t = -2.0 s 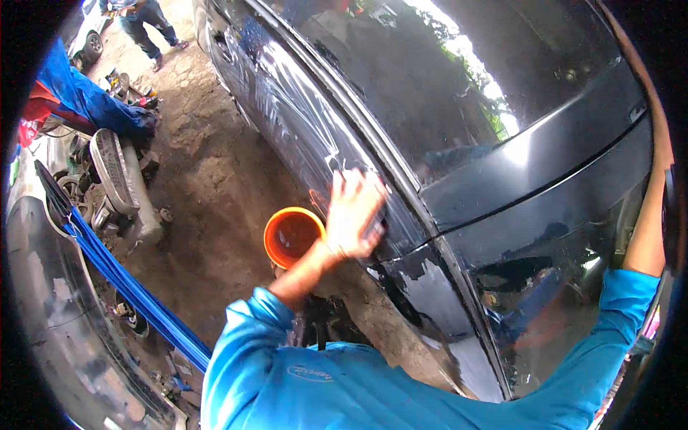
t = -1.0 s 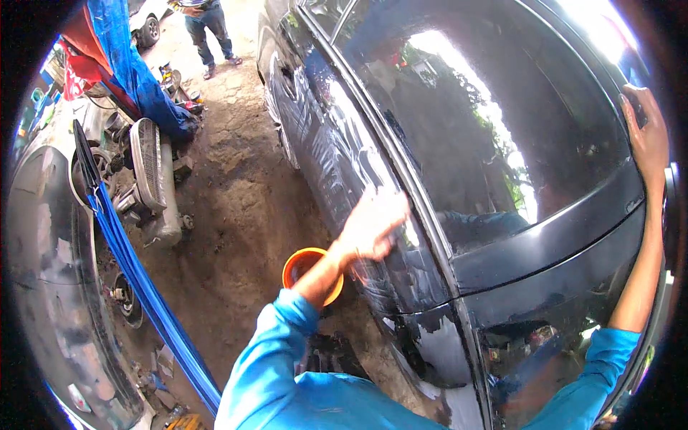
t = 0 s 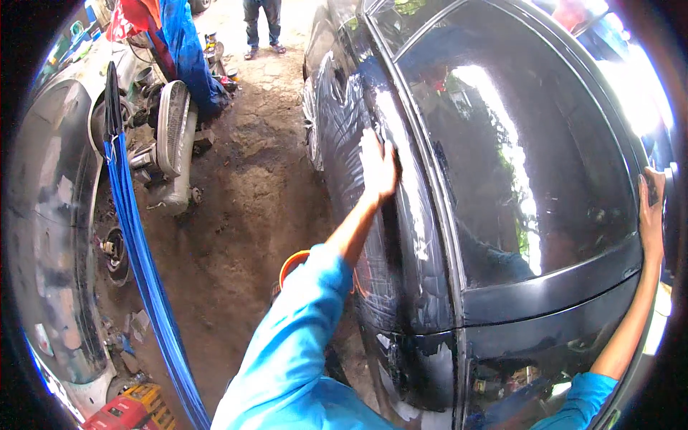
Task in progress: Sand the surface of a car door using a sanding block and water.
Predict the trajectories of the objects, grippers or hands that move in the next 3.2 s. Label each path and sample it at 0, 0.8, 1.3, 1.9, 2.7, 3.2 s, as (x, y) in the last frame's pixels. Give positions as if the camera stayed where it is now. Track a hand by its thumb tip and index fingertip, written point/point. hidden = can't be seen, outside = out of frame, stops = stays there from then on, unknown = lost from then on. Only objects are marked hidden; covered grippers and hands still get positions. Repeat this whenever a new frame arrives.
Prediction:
dark sanding block: (388, 157) (408, 318) (230, 254) (195, 212) (230, 140) (282, 161)
left hand: (394, 158)/(374, 142) (415, 317)/(405, 289) (233, 262)/(234, 242) (194, 217)/(200, 206) (229, 141)/(240, 134) (279, 146)/(288, 152)
right hand: (644, 187)/(646, 175) (647, 188)/(649, 181) (417, 292)/(446, 261) (397, 219)/(428, 194) (420, 265)/(452, 278) (309, 187)/(331, 185)

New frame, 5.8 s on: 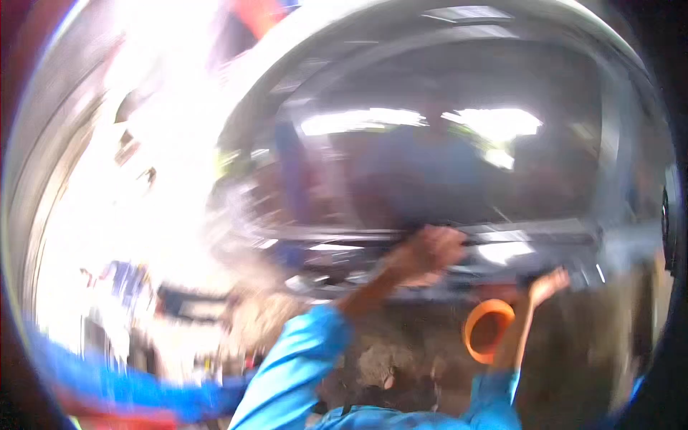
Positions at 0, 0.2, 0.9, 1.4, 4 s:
left hand: (416, 263)/(435, 242) (458, 265)/(471, 239) (453, 262)/(466, 236) (452, 263)/(465, 236) (433, 262)/(453, 240)
right hand: (548, 273)/(553, 271) (493, 238)/(512, 233) (526, 256)/(537, 247) (540, 246)/(561, 245) (547, 253)/(554, 238)

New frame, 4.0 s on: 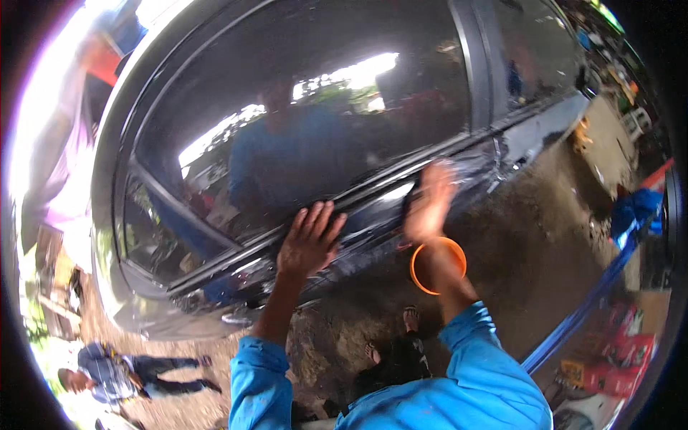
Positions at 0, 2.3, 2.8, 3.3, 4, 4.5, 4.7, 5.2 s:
dark sanding block: (420, 193) (348, 245) (388, 224) (466, 191) (438, 192) (498, 157) (444, 186) (465, 180)
left hand: (338, 244)/(345, 215) (317, 238)/(323, 214) (316, 240)/(319, 214) (324, 236)/(327, 212) (317, 235)/(320, 211) (326, 237)/(329, 214) (323, 236)/(326, 213) (329, 238)/(335, 212)
right hand: (451, 184)/(454, 167) (354, 251)/(349, 232) (378, 220)/(406, 201) (472, 177)/(490, 172) (434, 196)/(452, 169) (486, 160)/(504, 146) (427, 194)/(441, 167) (458, 187)/(464, 160)

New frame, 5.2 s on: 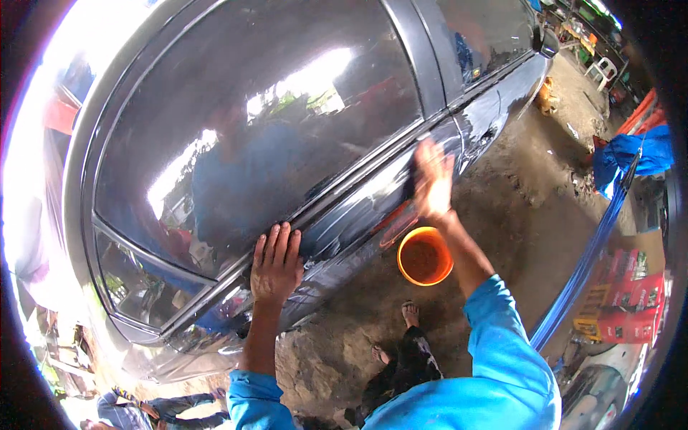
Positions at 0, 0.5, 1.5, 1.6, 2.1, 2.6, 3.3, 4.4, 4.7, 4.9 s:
dark sanding block: (424, 168) (455, 145) (357, 231) (322, 258) (422, 334) (434, 342) (432, 363) (360, 348) (362, 352) (364, 354)
orange plastic bucket: (426, 256) (426, 256) (426, 256) (426, 256) (426, 256) (426, 256) (412, 264) (346, 339) (344, 344) (344, 344)
left hand: (296, 256)/(295, 230) (298, 257)/(296, 232) (295, 252)/(296, 232) (293, 253)/(293, 233) (419, 349)/(417, 332) (434, 348)/(426, 350) (435, 367)/(431, 368) (364, 350)/(351, 346) (366, 350)/(355, 351) (368, 355)/(359, 355)
right hand: (418, 176)/(418, 147) (451, 142)/(455, 126) (344, 240)/(348, 209) (318, 280)/(308, 254) (416, 318)/(415, 319) (455, 268)/(454, 275) (431, 270)/(427, 273) (356, 311)/(351, 306) (352, 336)/(351, 338) (355, 338)/(354, 341)

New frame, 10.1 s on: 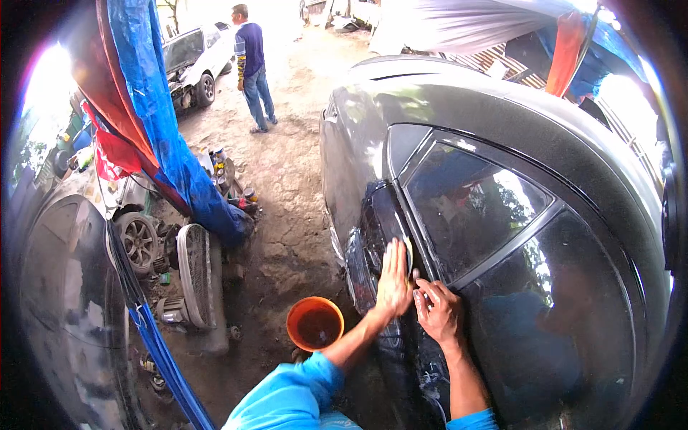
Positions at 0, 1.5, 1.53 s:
dark sanding block: (402, 256) (384, 219) (394, 231)
left hand: (411, 258)/(394, 231) (391, 219)/(370, 200) (400, 233)/(380, 210)

